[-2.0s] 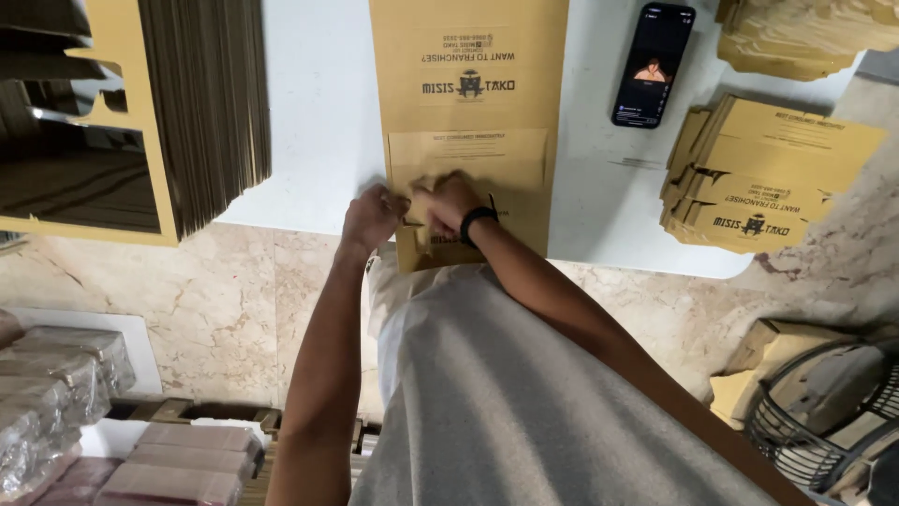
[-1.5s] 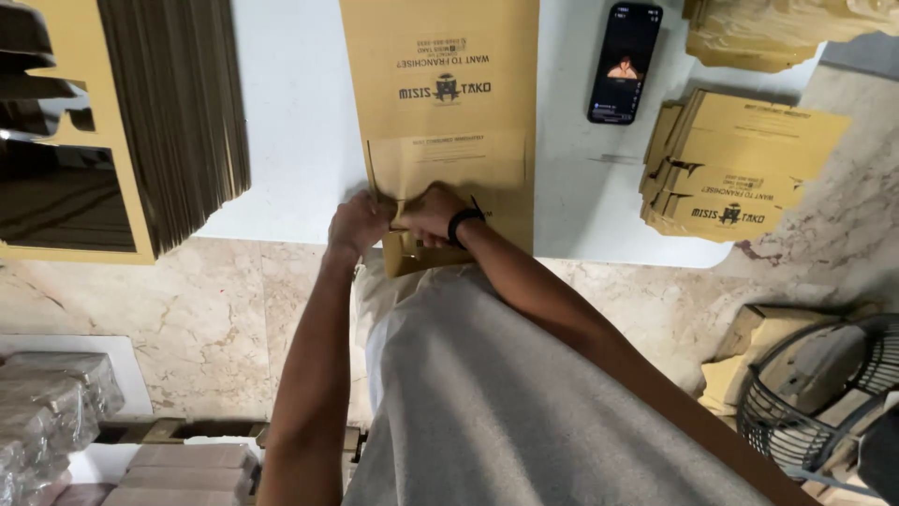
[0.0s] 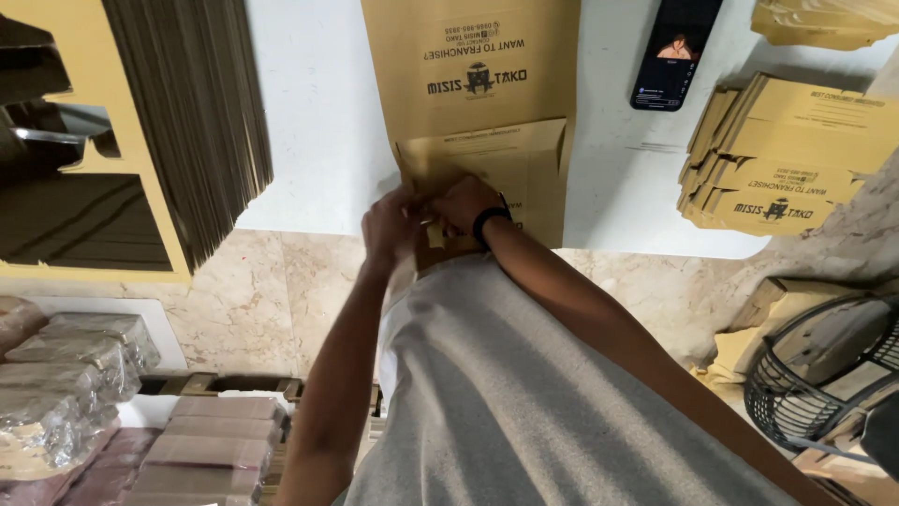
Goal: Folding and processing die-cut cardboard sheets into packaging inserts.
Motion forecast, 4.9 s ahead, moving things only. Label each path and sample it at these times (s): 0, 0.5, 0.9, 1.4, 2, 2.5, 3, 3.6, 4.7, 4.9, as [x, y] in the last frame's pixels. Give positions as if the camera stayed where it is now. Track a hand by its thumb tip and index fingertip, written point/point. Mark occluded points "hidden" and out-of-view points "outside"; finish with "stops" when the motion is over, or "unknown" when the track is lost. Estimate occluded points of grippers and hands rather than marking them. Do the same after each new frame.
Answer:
large die-cut cardboard sheet frame: [480, 110] [500, 96] [495, 78] [494, 70] [482, 102] [478, 101] [471, 109] [470, 100] [463, 93] [472, 89]
printed cardboard box blank: [487, 183] [508, 165] [502, 149] [498, 181] [488, 188] [480, 181] [477, 182] [472, 190] [461, 189] [466, 183]
left hand: [418, 209]/[415, 206] [456, 191]/[450, 201] [424, 187]/[433, 196] [434, 208]/[427, 214] [462, 229]/[438, 214] [413, 201]/[404, 197] [421, 211]/[399, 203] [460, 204]/[445, 155] [535, 201]/[490, 134] [522, 201]/[496, 127]
right hand: [430, 204]/[443, 224] [417, 205]/[464, 219] [430, 187]/[461, 204] [479, 240]/[478, 218] [448, 214]/[460, 222] [448, 226]/[455, 234] [435, 223]/[449, 234] [533, 215]/[556, 217] [530, 200]/[532, 198] [523, 208]/[529, 215]

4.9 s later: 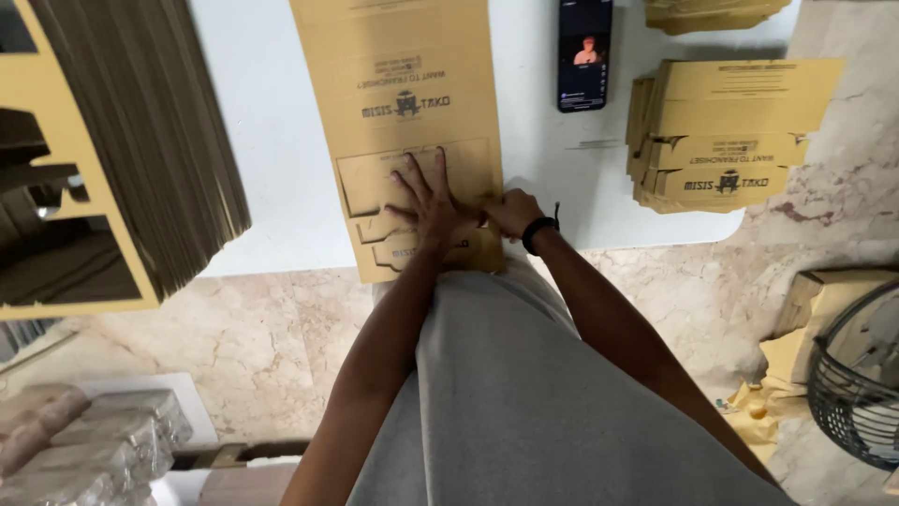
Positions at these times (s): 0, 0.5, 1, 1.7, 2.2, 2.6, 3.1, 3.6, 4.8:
large die-cut cardboard sheet frame: [410, 119] [403, 127] [408, 130] [413, 125] [420, 121] [419, 122] [410, 119] [417, 116] [564, 42]
printed cardboard box blank: [421, 202] [418, 207] [421, 208] [422, 208] [423, 207] [423, 205] [411, 201] [430, 197] [733, 134]
left hand: [478, 211]/[437, 148] [474, 204]/[440, 152] [466, 232]/[460, 167] [467, 230]/[461, 169] [466, 228]/[456, 169] [469, 232]/[455, 166] [421, 262]/[419, 262] [424, 237]/[413, 224] [485, 208]/[482, 157]
right hand: [479, 217]/[489, 225] [469, 208]/[488, 223] [476, 205]/[492, 201] [488, 195]/[500, 205] [483, 198]/[478, 207] [488, 185]/[485, 198] [511, 215]/[505, 225] [443, 235]/[445, 235] [765, 210]/[758, 223]

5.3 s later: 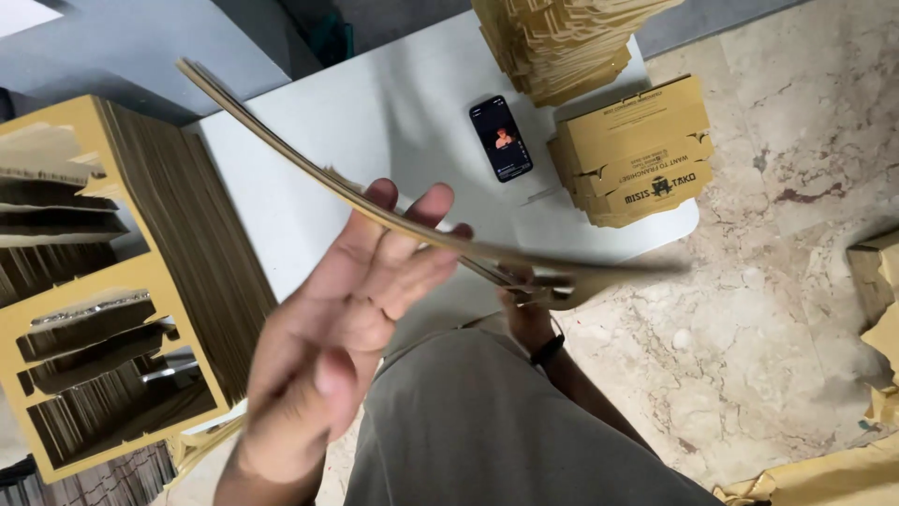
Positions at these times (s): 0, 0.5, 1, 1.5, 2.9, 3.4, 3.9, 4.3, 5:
large die-cut cardboard sheet frame: [414, 232] [381, 231] [405, 234] [397, 232] [404, 222] [399, 238] stops
printed cardboard box blank: hidden [406, 290] [424, 291] [412, 291] [414, 282] [414, 292] [417, 292] [420, 287] [425, 288]
left hand: [339, 369]/[385, 195] [322, 158]/[333, 149] [349, 287]/[353, 295] [362, 274]/[365, 290] [370, 275]/[366, 282] [370, 302]/[362, 299] [384, 309]/[369, 299] [394, 326]/[371, 314] [381, 293]/[377, 303]
right hand: [502, 288]/[503, 267] [472, 267]/[472, 266] [473, 272]/[487, 268] [374, 274]/[392, 288] [368, 263]/[385, 280] [360, 298]/[368, 311] [366, 297]/[371, 314] [380, 327]/[395, 329] [383, 325]/[397, 330]

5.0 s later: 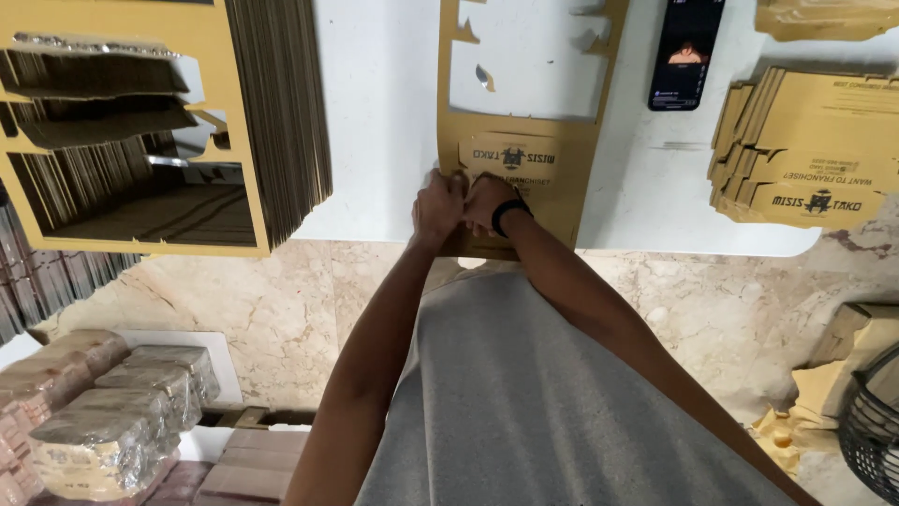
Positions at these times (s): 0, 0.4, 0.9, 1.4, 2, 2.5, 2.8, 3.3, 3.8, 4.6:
left hand: [458, 177]/[444, 183] [466, 195]/[450, 181] [471, 178]/[462, 162] [446, 172]/[426, 153] [497, 234]/[549, 189] [521, 251]/[557, 191] [520, 248]/[555, 188] [519, 247]/[555, 187] [551, 253]/[576, 181] [549, 244]/[569, 167]
right hand: [452, 216]/[466, 228] [461, 225]/[476, 235] [467, 158]/[467, 182] [498, 166]/[496, 182] [552, 249]/[536, 251] [507, 249]/[506, 249] [507, 253]/[503, 248] [506, 253]/[511, 256] [558, 253]/[547, 267] [570, 260]/[562, 271]

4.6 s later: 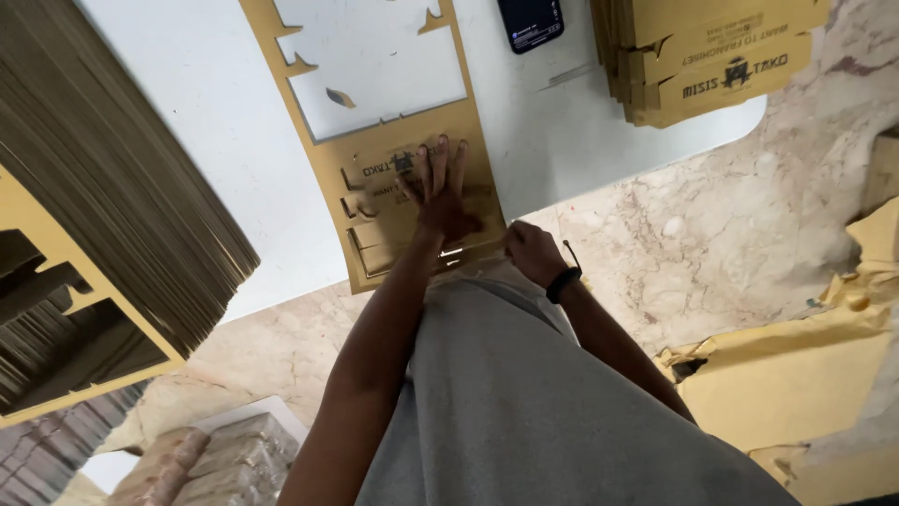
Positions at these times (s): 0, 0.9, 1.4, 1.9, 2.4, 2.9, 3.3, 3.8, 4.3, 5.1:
left hand: [480, 228]/[463, 147] [460, 145]/[364, 125] [459, 144]/[364, 122] [475, 162]/[380, 130] [470, 156]/[380, 130] [451, 154]/[375, 133] [451, 162]/[372, 133] [448, 181]/[410, 135] [430, 172]/[413, 138] [454, 206]/[433, 142]
right hand: [507, 235]/[505, 249] [468, 134]/[480, 124] [463, 143]/[475, 137] [493, 168]/[490, 163] [470, 179]/[487, 168] [479, 186]/[484, 168] [470, 189]/[481, 172] [476, 178]/[472, 190] [472, 167]/[466, 185] [454, 163]/[466, 166]

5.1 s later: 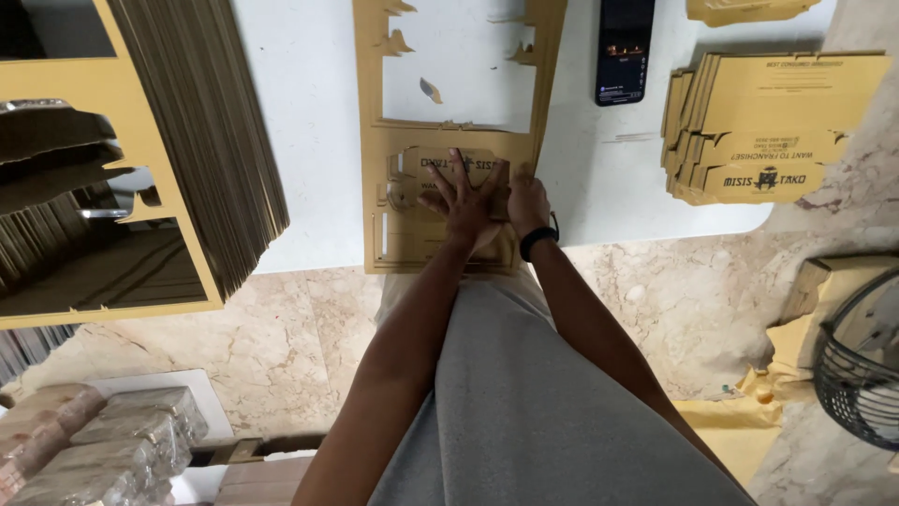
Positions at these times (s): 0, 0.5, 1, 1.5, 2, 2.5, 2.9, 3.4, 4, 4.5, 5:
large die-cut cardboard sheet frame: [457, 135] [453, 129] [448, 146] [454, 146] [462, 151] [444, 144] [471, 142] [150, 217] hidden outside outside
left hand: [498, 221]/[500, 158] [507, 218]/[499, 155] [507, 221]/[500, 161] [399, 163]/[382, 136] [414, 170]/[392, 143] [379, 183]/[365, 132] [388, 184]/[400, 100] outside unknown
right hand: [514, 182]/[517, 188] [519, 167]/[527, 178] [522, 163]/[527, 181] [528, 178]/[519, 192] [530, 186]/[524, 194] [537, 172]/[526, 181] [545, 159]/[596, 93] [371, 236]/[441, 163] outside outside [130, 136]/[142, 57]

